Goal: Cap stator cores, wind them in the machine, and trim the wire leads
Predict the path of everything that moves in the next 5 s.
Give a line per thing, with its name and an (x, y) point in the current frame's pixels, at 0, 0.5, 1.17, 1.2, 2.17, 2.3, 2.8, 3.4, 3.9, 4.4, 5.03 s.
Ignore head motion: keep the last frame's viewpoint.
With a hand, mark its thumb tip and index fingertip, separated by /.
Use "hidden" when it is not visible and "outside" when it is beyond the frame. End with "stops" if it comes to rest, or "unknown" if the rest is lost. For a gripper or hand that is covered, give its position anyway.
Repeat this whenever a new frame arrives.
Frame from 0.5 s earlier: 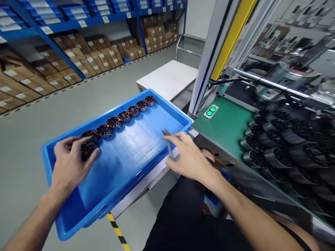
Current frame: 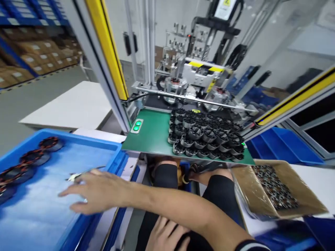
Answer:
silver stator core: hidden hidden hidden hidden (297, 185) (302, 180) (260, 196) (233, 186) (229, 183) (225, 187) (213, 176)
silver stator core: hidden hidden hidden hidden (300, 198) (303, 197) (264, 221) (237, 207) (232, 202) (228, 208) (219, 199)
black plastic end cap: hidden hidden hidden hidden hidden outside (282, 205) (245, 189) (238, 188) (232, 190) (220, 177)
black plastic end cap: hidden hidden hidden hidden hidden hidden (291, 231) (261, 212) (256, 211) (249, 208) (230, 199)
left hand: (177, 234)/(185, 228) (215, 218)/(225, 217) (284, 197)/(285, 194) (284, 199)/(285, 195) (305, 199)/(303, 193) (301, 193)/(302, 189) (266, 198)/(255, 187) (235, 184)/(234, 183) (230, 179)/(230, 179) (224, 179)/(228, 183) (206, 167)/(215, 171)
right hand: (81, 206)/(77, 199) outside outside outside outside outside (271, 215)/(292, 218) (237, 202)/(248, 181) (233, 205)/(244, 181) (232, 203)/(237, 180) (227, 213)/(234, 191)

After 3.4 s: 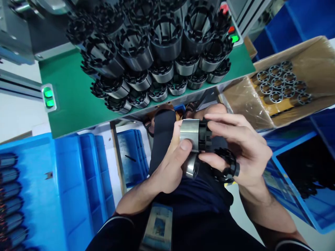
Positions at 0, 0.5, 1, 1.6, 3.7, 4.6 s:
silver stator core: (190, 135) (185, 133) (183, 137) (169, 127) (196, 148) (200, 141)
silver stator core: (191, 165) (185, 160) (184, 165) (178, 154) (196, 168) (202, 158)
black plastic end cap: (205, 135) (197, 136) (192, 139) (180, 124) hidden hidden
black plastic end cap: (226, 166) (217, 167) (210, 162) (188, 152) hidden hidden
left hand: (186, 136)/(198, 126) (179, 130)/(194, 122) (177, 130)/(194, 127) (151, 120)/(176, 116) (194, 138)/(205, 140) (196, 134)/(205, 143)
right hand: (197, 154)/(208, 123) (194, 157)/(200, 126) (194, 153)/(190, 127) (190, 165)/(187, 145) (210, 174)/(218, 153) (278, 152)/(283, 148)

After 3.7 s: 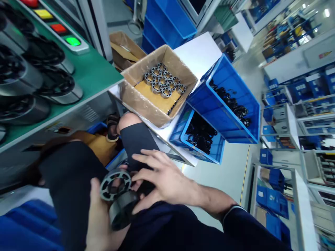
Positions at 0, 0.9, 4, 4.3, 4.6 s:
silver stator core: (115, 185) (117, 173) hidden (25, 248) (48, 219)
silver stator core: (124, 211) (127, 192) hidden outside outside
black plastic end cap: hidden hidden outside (30, 245) (50, 216)
black plastic end cap: hidden hidden outside outside (89, 226)
left hand: (106, 175)/(125, 165) (109, 168)/(124, 171) unknown
right hand: (134, 213)/(135, 177) (189, 131)/(191, 127) outside outside (80, 222)/(26, 231)

